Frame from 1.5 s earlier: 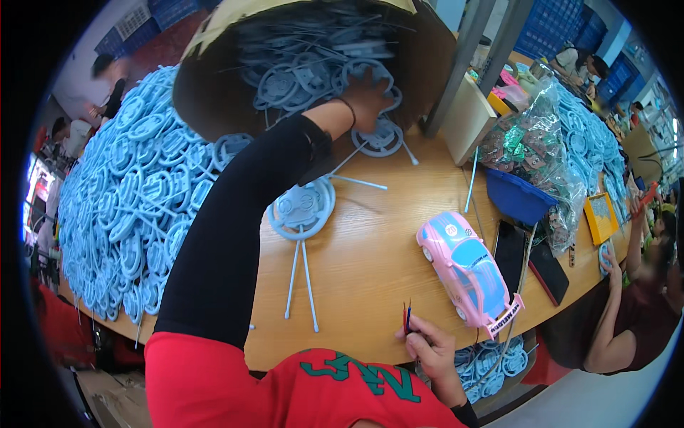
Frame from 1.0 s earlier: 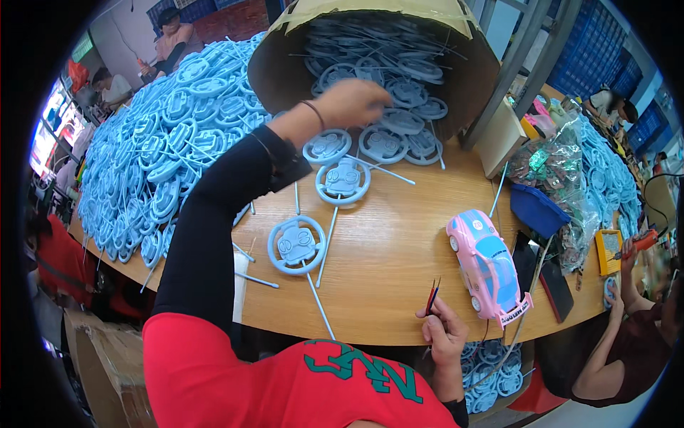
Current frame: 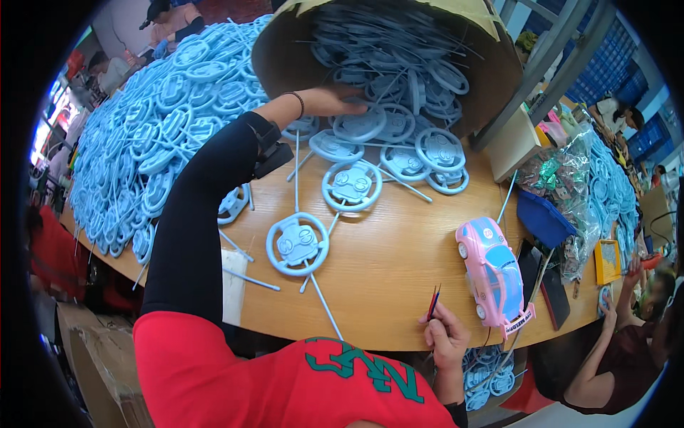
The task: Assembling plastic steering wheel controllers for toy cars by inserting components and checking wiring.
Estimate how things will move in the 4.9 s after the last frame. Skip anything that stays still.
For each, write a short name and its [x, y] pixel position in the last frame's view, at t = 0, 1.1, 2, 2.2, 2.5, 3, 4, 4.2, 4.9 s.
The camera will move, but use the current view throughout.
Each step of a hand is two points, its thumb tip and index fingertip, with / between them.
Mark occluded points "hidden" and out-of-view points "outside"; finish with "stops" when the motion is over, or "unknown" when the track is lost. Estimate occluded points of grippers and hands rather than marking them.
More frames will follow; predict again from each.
red and black test probes: [433, 304] [423, 291] [333, 300] [333, 302] [333, 293] [329, 291] [365, 296] [364, 295] [359, 286]
blue steering wheel controller: [297, 243] [300, 213] [333, 279] [333, 277] [336, 275] [330, 276] hidden hidden hidden
blue steering wheel controller: [352, 185] [352, 185] [352, 185] [352, 185] [352, 185] [352, 185] [352, 185] [352, 185] [337, 239]
left hand: [363, 111]/[361, 91] [287, 220]/[288, 210] [309, 267]/[320, 258] [309, 264]/[318, 255] [310, 262]/[321, 252] [305, 264]/[324, 259] unknown
right hand: [432, 324]/[436, 303] [428, 311]/[428, 290] [361, 318]/[344, 304] [363, 320]/[347, 306] [362, 313]/[345, 298] [356, 313]/[337, 297] [376, 314]/[367, 296] [381, 315]/[373, 295] [379, 307]/[366, 290]

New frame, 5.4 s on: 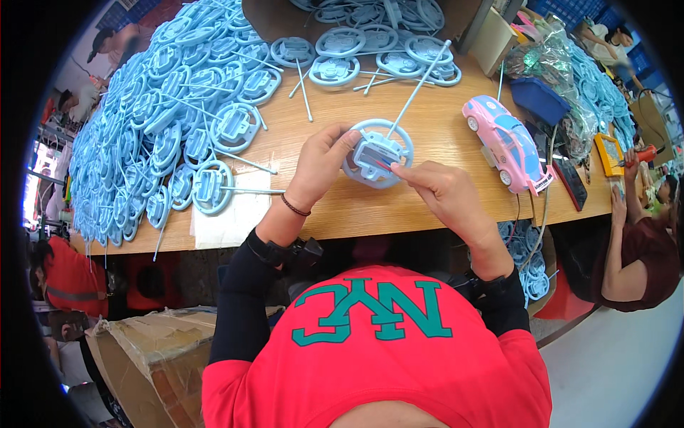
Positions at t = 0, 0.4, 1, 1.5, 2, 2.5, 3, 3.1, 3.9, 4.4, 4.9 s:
red and black test probes: [385, 165] [378, 167] [374, 172] [376, 169] [394, 180] [409, 178] [379, 169] [351, 155] [335, 138] [288, 146] [313, 161]
blue steering wheel controller: [377, 153] [376, 152] [371, 157] [262, 119] hidden hidden hidden hidden hidden hidden hidden
blue steering wheel controller: [292, 51] [292, 51] [292, 51] [292, 51] [292, 51] [302, 52] [303, 23] [319, 28] [347, 56] [344, 63] [356, 64]
left hand: [355, 133]/[361, 133] [356, 137]/[362, 133] [352, 139]/[371, 144] [232, 144]/[227, 133] [209, 65]/[211, 55] [299, 40]/[281, 40] [287, 16]/[283, 17] [305, 19]/[299, 21] [339, 48]/[319, 43] [363, 63]/[349, 44] [347, 57]/[325, 50]
right hand: [412, 182]/[396, 168] [409, 182]/[389, 168] [402, 189]/[384, 174] [401, 189]/[384, 170] [412, 198]/[403, 180] [421, 195]/[414, 176] [388, 189]/[383, 167] [359, 182]/[357, 158] [333, 159]/[339, 150] [307, 164]/[305, 143] [323, 179]/[326, 165]

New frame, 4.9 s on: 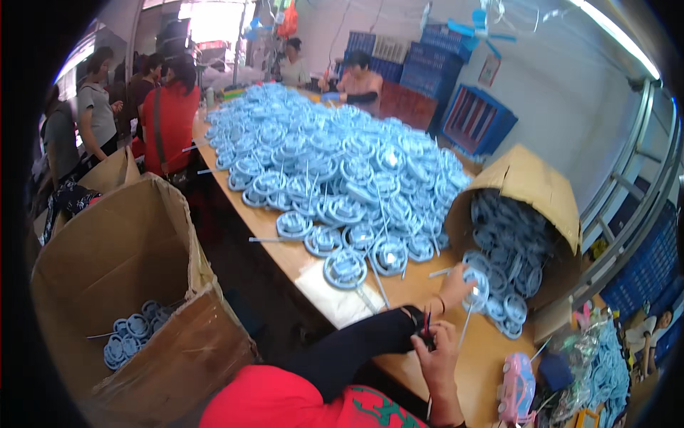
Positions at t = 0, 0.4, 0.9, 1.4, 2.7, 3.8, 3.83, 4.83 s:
red and black test probes: [426, 325] [464, 344] [499, 350] [490, 346] [455, 345] [452, 369] [451, 370] [466, 345]
blue steering wheel controller: [473, 289] [471, 299] [470, 334] [462, 340] [459, 339] hidden hidden hidden
blue steering wheel controller: [477, 268] [477, 268] [477, 268] [477, 268] [477, 268] [477, 268] [477, 268] [467, 327]
left hand: [475, 282]/[467, 266] [465, 293]/[469, 287] [475, 322]/[482, 326] [461, 329]/[464, 331] [460, 321]/[463, 334] [427, 216]/[440, 197] [459, 231]/[458, 210] [463, 309]/[469, 313]
right hand: [421, 338]/[432, 333] [451, 347]/[457, 339] [484, 354]/[480, 357] [483, 359]/[487, 352] [458, 366]/[460, 350] [452, 385]/[457, 371] [451, 386]/[456, 372] [467, 364]/[471, 349]

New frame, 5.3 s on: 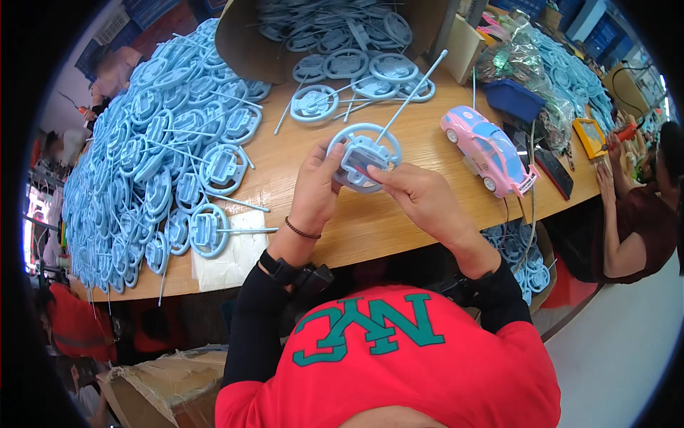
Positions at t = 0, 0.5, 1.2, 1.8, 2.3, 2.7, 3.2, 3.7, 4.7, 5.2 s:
red and black test probes: [363, 171] [368, 171] [374, 173] [374, 178] [405, 181] [401, 192] [411, 192] [382, 176] stops
blue steering wheel controller: [364, 157] [371, 158] [372, 159] [372, 164] [76, 341] hidden hidden hidden hidden hidden
blue steering wheel controller: [314, 104] [314, 104] [314, 104] [314, 104] [314, 104] [315, 104] [317, 101] [379, 156] [380, 165] [350, 151]
left hand: [337, 143]/[346, 137] [344, 143]/[363, 144] [350, 145]/[368, 145] [350, 149]/[372, 152] [122, 392]/[55, 309] [321, 125]/[308, 90] [299, 101]/[299, 100] [358, 148]/[367, 144] [361, 149]/[378, 155] [336, 160]/[333, 142]
right hand: [387, 187]/[372, 172] [392, 190]/[379, 172] [394, 189]/[383, 173] [395, 193]/[382, 179] [420, 198]/[411, 179] [415, 205]/[407, 187] [421, 204]/[414, 187] [408, 190]/[393, 177] [404, 192]/[390, 178] [400, 194]/[387, 177]

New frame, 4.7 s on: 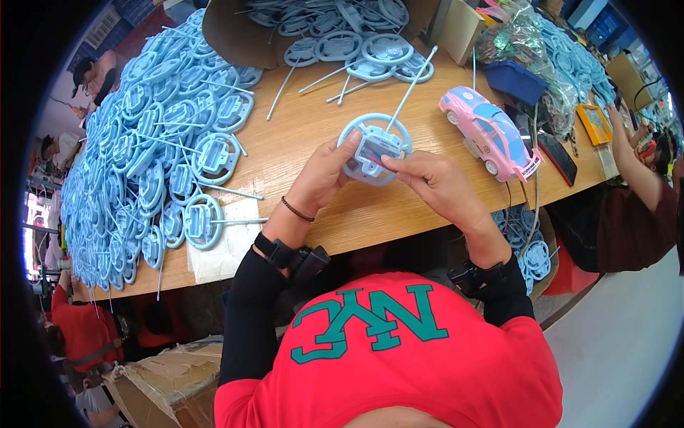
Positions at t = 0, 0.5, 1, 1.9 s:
red and black test probes: [377, 160] [375, 163] [405, 181] [412, 169]
blue steering wheel controller: [375, 149] [345, 134] hidden hidden
left hand: [354, 132]/[373, 138] [329, 145]/[326, 126] [100, 211]/[105, 151] [382, 104]/[382, 74]
right hand: [400, 176]/[386, 161] [397, 178]/[382, 161] [421, 196]/[412, 180] [423, 192]/[415, 168]

